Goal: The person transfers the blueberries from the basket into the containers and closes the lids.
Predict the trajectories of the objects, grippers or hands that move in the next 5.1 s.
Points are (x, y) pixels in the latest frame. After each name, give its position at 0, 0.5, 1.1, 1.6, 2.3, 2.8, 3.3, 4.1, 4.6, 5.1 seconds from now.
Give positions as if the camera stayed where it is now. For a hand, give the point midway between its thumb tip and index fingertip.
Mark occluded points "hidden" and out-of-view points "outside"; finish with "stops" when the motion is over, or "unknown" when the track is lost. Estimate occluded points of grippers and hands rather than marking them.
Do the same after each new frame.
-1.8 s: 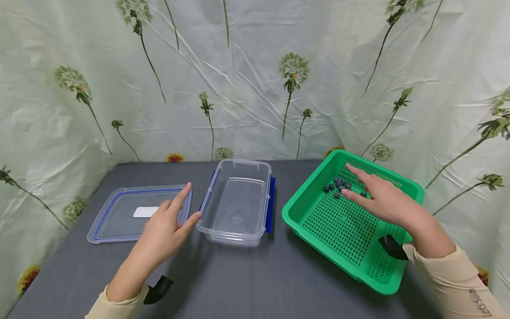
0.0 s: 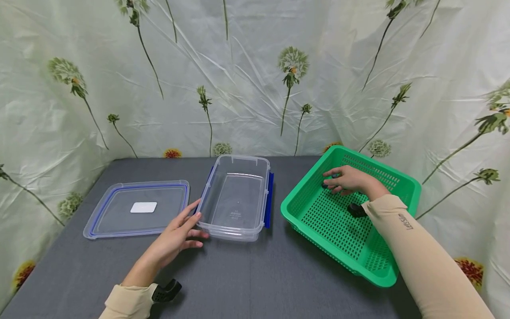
blueberry: (324, 185) hidden hidden hidden hidden (329, 176) (326, 168) (300, 162) (280, 161) (260, 163)
right hand: (323, 178) (322, 183) (325, 185) (324, 187) (325, 189) (330, 177) (328, 166) (301, 159) (280, 160) (260, 163)

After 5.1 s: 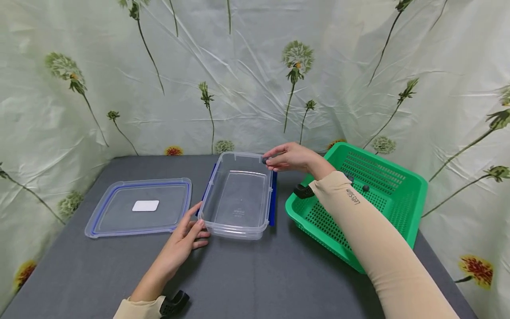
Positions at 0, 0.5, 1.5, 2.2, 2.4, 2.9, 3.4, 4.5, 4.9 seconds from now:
blueberry: (265, 160) (252, 165) (232, 172) stops
right hand: (264, 160) (250, 165) (245, 163) (256, 153) (261, 150) (275, 147) (287, 144) (314, 152) (326, 157)

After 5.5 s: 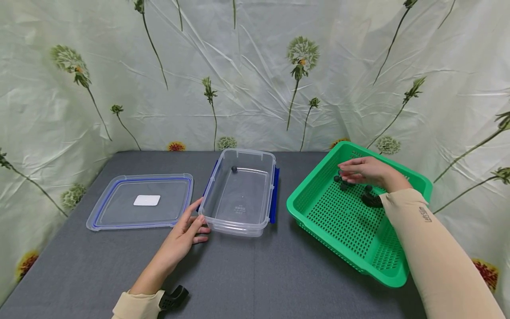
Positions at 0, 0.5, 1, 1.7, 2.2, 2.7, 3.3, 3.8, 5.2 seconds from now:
blueberry: (343, 187) (343, 187) (343, 187) (343, 187) (339, 184) (335, 168) (332, 159) (326, 155) (275, 154)
right hand: (340, 168) (343, 180) (344, 185) (340, 188) (338, 186) (335, 168) (330, 160) (325, 155) (276, 154)

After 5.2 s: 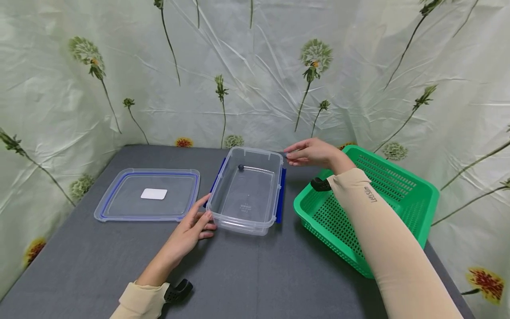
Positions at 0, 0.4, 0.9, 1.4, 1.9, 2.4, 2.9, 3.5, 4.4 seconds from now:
blueberry: (284, 154) (275, 156) (264, 158) (260, 158) (253, 167) stops
right hand: (285, 155) (274, 156) (263, 158) (259, 158) (257, 157) (267, 155) (279, 152) (296, 152) (328, 157)

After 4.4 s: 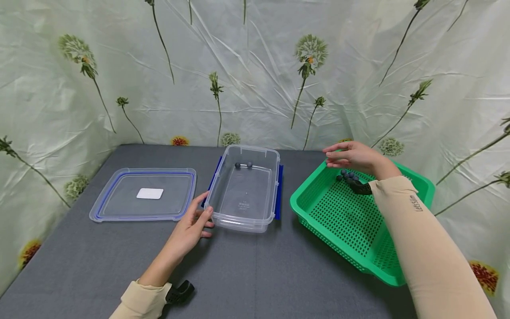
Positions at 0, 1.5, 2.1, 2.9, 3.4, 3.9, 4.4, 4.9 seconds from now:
blueberry: hidden hidden hidden hidden hidden (341, 177) (342, 173) (340, 163)
right hand: (324, 154) (336, 176) (339, 178) (340, 182) (340, 182) (341, 177) (343, 171) (341, 161)

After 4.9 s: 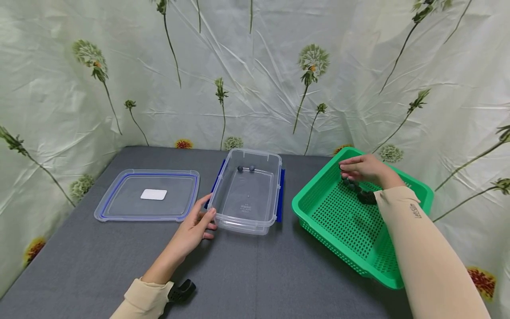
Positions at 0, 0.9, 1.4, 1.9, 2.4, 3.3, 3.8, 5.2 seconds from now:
blueberry: (341, 166) (323, 152) (301, 150) (286, 152) (278, 155) (265, 192) stops
right hand: (341, 165) (322, 151) (301, 149) (286, 152) (277, 155) (272, 156) (279, 155) (318, 149)

